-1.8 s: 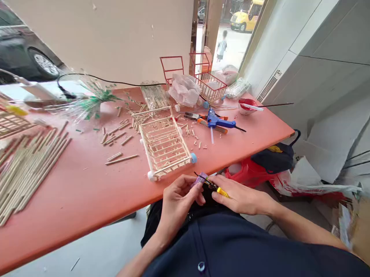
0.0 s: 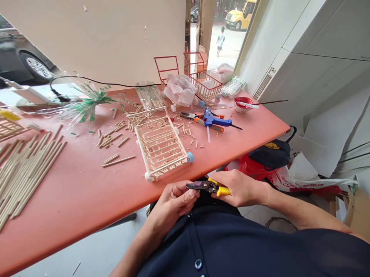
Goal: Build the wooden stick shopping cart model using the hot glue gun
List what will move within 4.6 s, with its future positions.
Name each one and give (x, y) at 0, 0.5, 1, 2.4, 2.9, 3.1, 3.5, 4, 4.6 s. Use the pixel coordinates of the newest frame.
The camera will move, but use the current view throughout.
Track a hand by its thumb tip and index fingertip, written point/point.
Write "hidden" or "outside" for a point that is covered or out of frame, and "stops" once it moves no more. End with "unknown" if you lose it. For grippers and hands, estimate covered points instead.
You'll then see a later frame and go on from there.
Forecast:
yellow-handled wire cutters: (213, 187) (212, 184) (212, 185) (257, 124) stops
small purple candy packet: (196, 187) (194, 182) (196, 185) (188, 184) stops
left hand: (200, 190)/(198, 199) (202, 182)/(198, 195) (206, 186)/(197, 198) (192, 186)/(192, 181) (190, 183)/(191, 183) (184, 183)/(188, 182) (178, 179)/(184, 179) (178, 180)/(187, 178) (185, 184)/(188, 182)
right hand: (211, 196)/(218, 191) (207, 195)/(208, 186) (207, 195)/(212, 188) (250, 126)/(255, 117) (190, 184)/(194, 179) (189, 183)/(189, 181) (188, 179)/(190, 179) (189, 177)/(188, 176) (189, 180)/(189, 184)

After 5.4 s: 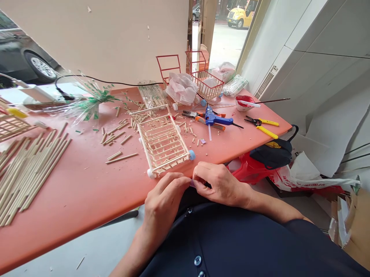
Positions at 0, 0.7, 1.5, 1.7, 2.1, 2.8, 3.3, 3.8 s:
small purple candy packet: (193, 184) (191, 186) (193, 196) (193, 199) (194, 204) (196, 200) (195, 189) (195, 186)
left hand: (184, 181)/(192, 183) (183, 182)/(186, 187) (186, 182)/(189, 188) (187, 184)/(189, 190) (189, 196)/(188, 202) (190, 190)/(188, 199) (186, 183)/(189, 193) (183, 181)/(189, 192)
right hand: (196, 178)/(200, 186) (195, 180)/(199, 189) (192, 188)/(193, 189) (196, 188)/(192, 193) (192, 198)/(198, 200) (192, 195)/(198, 193) (191, 187)/(196, 185) (193, 182)/(199, 183)

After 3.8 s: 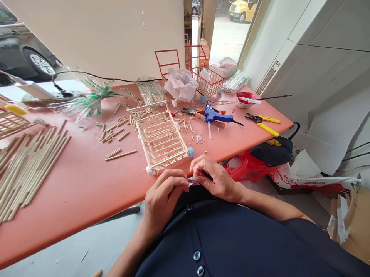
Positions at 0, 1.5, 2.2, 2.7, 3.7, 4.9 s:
small purple candy packet: (194, 183) (195, 179) (196, 181) (191, 176) (192, 186) (188, 178)
left hand: (182, 178)/(188, 189) (184, 180)/(191, 183) (186, 183)/(194, 186) (196, 176)/(195, 189) (190, 183)/(183, 198) (189, 178)/(190, 193)
right hand: (192, 179)/(198, 181) (190, 174)/(196, 173) (191, 173)/(198, 179) (196, 176)/(195, 180) (190, 187)/(197, 187) (185, 185)/(194, 184)

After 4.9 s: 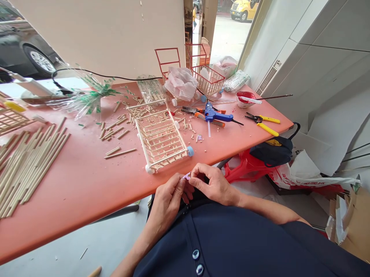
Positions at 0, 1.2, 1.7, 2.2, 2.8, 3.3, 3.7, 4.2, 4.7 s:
small purple candy packet: (187, 177) (194, 188) (200, 205) (213, 237) (195, 170) (222, 99) hidden hidden hidden
torn scrap of candy wrapper: hidden (180, 184) (185, 190) (182, 183) hidden hidden hidden hidden hidden
left hand: (188, 177)/(189, 192) (179, 180)/(174, 196) (181, 183)/(175, 200) (178, 178)/(179, 195) (189, 180)/(189, 191) (174, 188)/(175, 196) unknown
right hand: (183, 184)/(193, 183) (194, 179)/(199, 184) unknown

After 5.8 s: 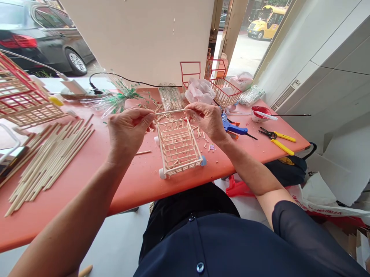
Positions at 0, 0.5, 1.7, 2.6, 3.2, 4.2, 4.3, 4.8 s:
unpainted wooden stick shopping cart: (178, 145) (178, 145) (173, 139) (170, 137) stops
medium-length wooden stick: (143, 152) (143, 152) (143, 152) (143, 152) (143, 152) (133, 152) (134, 151) (136, 147)
left hand: (154, 116)/(157, 117) (160, 123)/(159, 128) (153, 115)/(154, 121) (131, 147)/(132, 145) (130, 149)/(128, 152) (124, 154)/(125, 157) (128, 153)/(130, 157) (132, 149)/(132, 154)
right hand: (181, 106)/(182, 113) (183, 115)/(184, 121) (183, 110)/(180, 111) (193, 106)/(188, 109) (192, 109)/(188, 112) (192, 111)/(189, 117) (191, 114)/(189, 117) (189, 155)/(182, 145)

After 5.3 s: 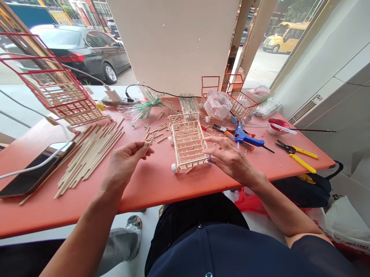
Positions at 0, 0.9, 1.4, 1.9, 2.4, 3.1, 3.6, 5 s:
unpainted wooden stick shopping cart: (188, 142) (181, 130) stops
medium-length wooden stick: (150, 142) (135, 135) (135, 137) (194, 151) (210, 151) (214, 161) (206, 153) (211, 148)
short wooden stick: (190, 169) (190, 169) (198, 176) (201, 169) (204, 161) stops
left hand: (152, 146)/(151, 148) (143, 141)/(135, 140) (143, 144)/(133, 141) (195, 158)/(192, 159) (207, 156)/(203, 157) (193, 168)/(195, 171) (165, 160)/(166, 164) (145, 130)/(145, 132)
right hand: (210, 157)/(202, 155) (193, 160)/(184, 157) (196, 175)/(201, 176) (201, 152)/(198, 155) (204, 144)/(209, 152) (204, 152)/(207, 155) (206, 147)/(207, 151) (210, 141)/(211, 146)

